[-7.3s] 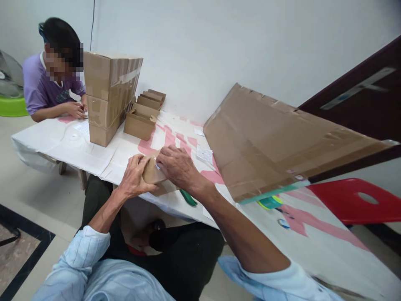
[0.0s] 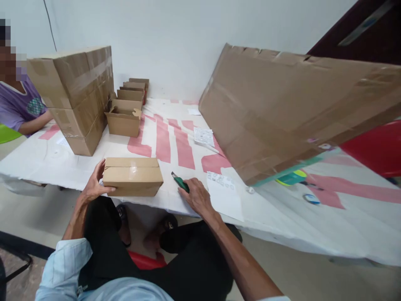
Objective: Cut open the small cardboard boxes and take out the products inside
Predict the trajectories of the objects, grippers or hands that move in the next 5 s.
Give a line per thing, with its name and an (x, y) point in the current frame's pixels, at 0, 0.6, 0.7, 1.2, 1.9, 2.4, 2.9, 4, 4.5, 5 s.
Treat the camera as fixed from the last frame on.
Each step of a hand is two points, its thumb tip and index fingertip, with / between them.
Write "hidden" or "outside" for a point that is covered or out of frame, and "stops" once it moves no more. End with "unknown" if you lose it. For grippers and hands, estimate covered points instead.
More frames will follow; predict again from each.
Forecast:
small cardboard box: (132, 176) (137, 180) (138, 180) (139, 184) (141, 183) (142, 182) (136, 182) (133, 179) (133, 180) (137, 180)
green utility knife: (180, 182) (175, 173) (164, 175) (156, 178) (147, 178) (159, 174) (194, 164) (183, 200) stops
left hand: (116, 190)/(107, 160) (119, 200)/(106, 173) (120, 202)/(108, 175) (122, 207)/(112, 181) (124, 207)/(116, 180) (123, 205)/(114, 179) (117, 202)/(109, 172) (113, 196)/(108, 162) (108, 194)/(110, 164) (122, 186)/(119, 167)
right hand: (181, 188)/(181, 185) (173, 177)/(170, 177) (162, 179)/(161, 180) (151, 184)/(146, 182) (144, 184)/(144, 180) (160, 177)/(165, 176) (191, 171)/(188, 170) (152, 194)/(150, 199) (145, 187)/(143, 192) (154, 178)/(155, 179)

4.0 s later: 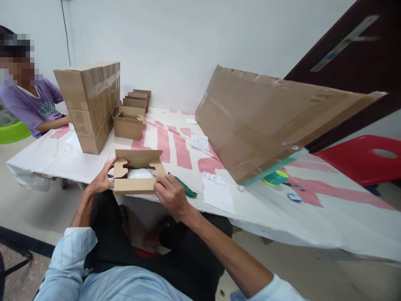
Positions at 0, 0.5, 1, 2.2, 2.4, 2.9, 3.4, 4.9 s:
small cardboard box: (138, 174) (138, 174) (141, 175) (143, 175) (144, 174) (146, 175) hidden (146, 165)
pink pack of wet wipes: (140, 174) (140, 174) (140, 174) (137, 175) (136, 175) (136, 173) (151, 141) (123, 145)
left hand: (121, 186)/(117, 156) (118, 182)/(119, 158) (130, 177)/(127, 161) (126, 190)/(119, 160) stops
right hand: (156, 184)/(154, 189) (150, 176)/(148, 182) (158, 171)/(159, 173) (151, 176)/(148, 172) (152, 179)/(145, 171) (149, 179)/(144, 169) (165, 148)/(160, 132) (138, 137)/(132, 137)

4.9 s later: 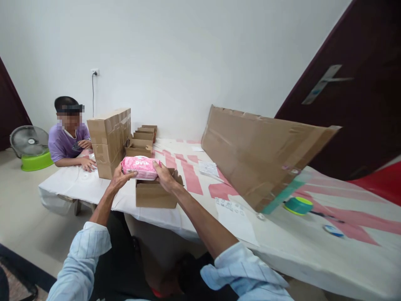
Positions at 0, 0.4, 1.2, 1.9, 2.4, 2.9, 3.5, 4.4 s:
pink pack of wet wipes: (139, 167) (144, 153) (152, 138) (135, 153) (142, 163) stops
left hand: (138, 172)/(131, 163) (140, 158)/(132, 150) (142, 145)/(137, 131) (134, 156)/(127, 148) (141, 165)/(137, 157) (139, 170)/(135, 160) (145, 165)/(139, 159) (141, 169)/(137, 167)
right hand: (150, 162)/(146, 162) (157, 155)/(154, 145) (167, 149)/(169, 125) (189, 209)/(189, 204) (194, 213)/(194, 206) (196, 213)/(196, 205) (197, 212)/(197, 202) (199, 213)/(196, 207)

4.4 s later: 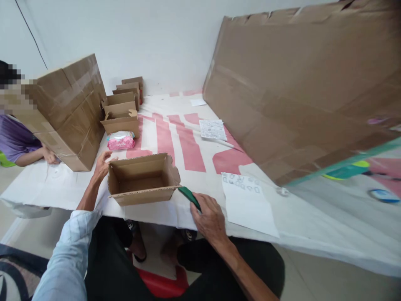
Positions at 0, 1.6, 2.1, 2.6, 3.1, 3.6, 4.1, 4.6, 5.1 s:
small cardboard box: (143, 179) (172, 202) (170, 198) (153, 203) (153, 207) (153, 206) (154, 206) (154, 206) (150, 209)
left hand: (116, 158)/(112, 154) (133, 245)/(117, 200) (132, 246)/(116, 200) (126, 240)/(115, 196) (121, 239)/(119, 192) (126, 238)/(118, 192) (128, 237)/(120, 195) stops
right hand: (193, 203)/(189, 194) (192, 206)/(190, 194) (196, 208)/(193, 198) (177, 221)/(176, 206) (168, 235)/(170, 215) (166, 233)/(169, 212) (167, 233)/(169, 210) (167, 234)/(168, 210) (166, 237)/(165, 209)

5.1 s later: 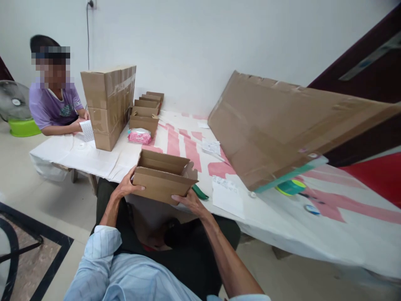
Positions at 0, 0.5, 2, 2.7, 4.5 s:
small cardboard box: (164, 177) (164, 174) (155, 174) stops
left hand: (146, 189)/(142, 167) (146, 184)/(143, 165) (139, 190)/(131, 162) (139, 190)/(130, 162) (138, 189)/(134, 168)
right hand: (173, 196)/(173, 183) (174, 192)/(174, 178) (189, 189)/(191, 183) (190, 186)/(191, 183) (190, 185)/(191, 182)

